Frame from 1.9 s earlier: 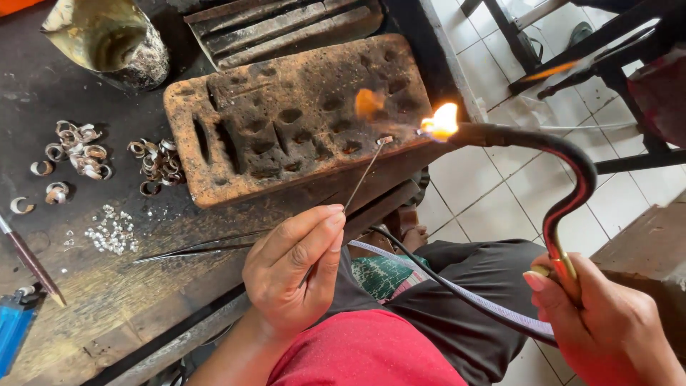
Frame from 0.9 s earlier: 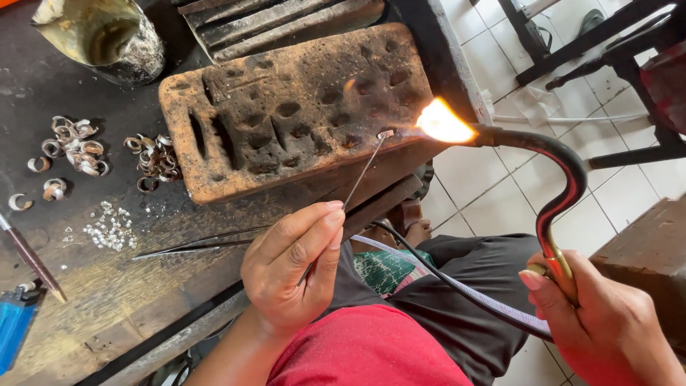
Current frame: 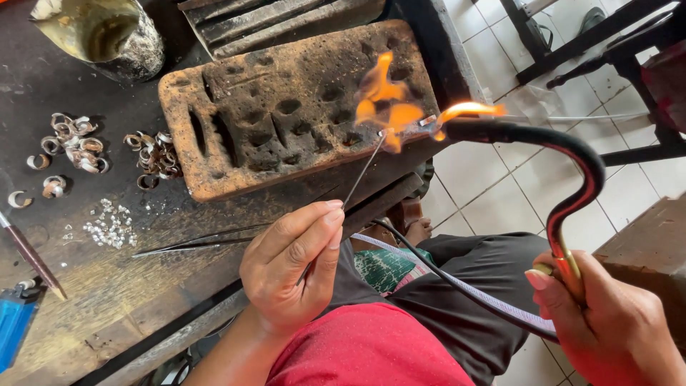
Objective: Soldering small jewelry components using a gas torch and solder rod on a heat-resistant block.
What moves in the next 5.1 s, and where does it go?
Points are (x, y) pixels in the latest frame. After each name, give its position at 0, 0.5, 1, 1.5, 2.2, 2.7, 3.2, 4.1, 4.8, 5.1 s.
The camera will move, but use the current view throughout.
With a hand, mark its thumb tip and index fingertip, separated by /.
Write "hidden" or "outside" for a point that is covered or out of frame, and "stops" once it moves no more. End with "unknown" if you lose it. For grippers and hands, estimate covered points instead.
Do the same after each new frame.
gas torch with curved neck: (571, 205) (567, 204) (559, 205) (559, 205) (557, 206) (560, 206) (563, 206) (566, 206) (567, 205) (552, 207)

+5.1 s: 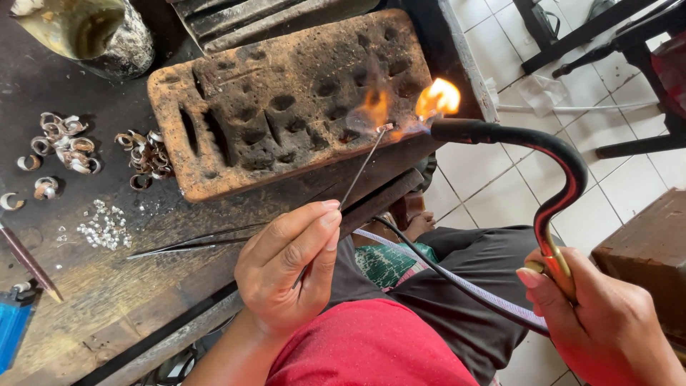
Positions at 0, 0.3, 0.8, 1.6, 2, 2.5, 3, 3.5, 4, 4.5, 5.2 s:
gas torch with curved neck: (557, 204) (575, 200) (570, 200) (566, 201) (563, 201) (560, 204) (567, 201) (561, 202) (563, 200) (566, 200) (569, 201)

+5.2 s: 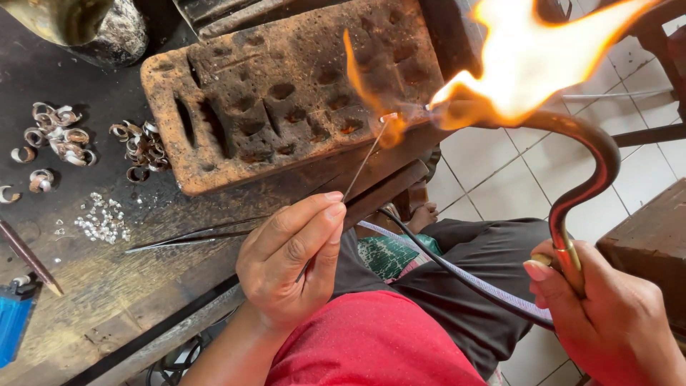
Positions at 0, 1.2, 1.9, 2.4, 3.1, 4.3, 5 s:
gas torch with curved neck: (581, 194) (575, 196) (625, 198) (643, 195) (617, 194) (548, 228) (572, 178)
thin metal solder rod: (361, 165) (362, 165) (362, 165) (359, 165) (368, 166) (34, 244) (24, 250)
small silver ring piece: (389, 117) (389, 117) (389, 117) (389, 117) (388, 119) (74, 179) hidden
left hand: (337, 222)/(343, 212) (338, 224)/(343, 213) (337, 223)/(342, 211) (332, 226)/(337, 215) (347, 227)/(353, 210) (27, 267)/(36, 244) outside/(3, 261)
right hand: (540, 271)/(543, 265) (538, 273)/(539, 266) (549, 264)/(558, 285) (560, 258)/(553, 272) (536, 259)/(536, 266) (525, 227)/(521, 227) (520, 240)/(513, 256)

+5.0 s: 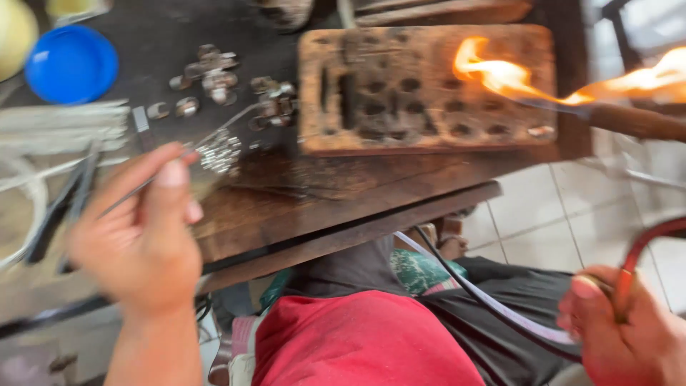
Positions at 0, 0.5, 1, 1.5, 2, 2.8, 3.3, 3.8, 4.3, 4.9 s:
gas torch with curved neck: (659, 231) outside (680, 237) outside outside (673, 254) outside outside (677, 259) (679, 260)
thin metal solder rod: (195, 147) (492, 152) (503, 151) (505, 157) (509, 162) (514, 163) (510, 156) (511, 164) stops
left hand: (172, 165)/(178, 150) (448, 191)/(462, 174) (463, 192)/(473, 180) (466, 197)/(477, 185) (471, 202)/(483, 193) (475, 206)/(487, 197) (471, 198)/(482, 189) (475, 203)/(488, 194) stops
right hand: (587, 277)/(573, 291) (629, 307)/(625, 309) (626, 308)/(627, 316) (633, 314)/(633, 317) (632, 315)/(635, 322) (620, 317)/(626, 329) (638, 315)/(655, 340) (632, 322)/(630, 321) (625, 319)/(623, 325) (625, 321)/(624, 329)

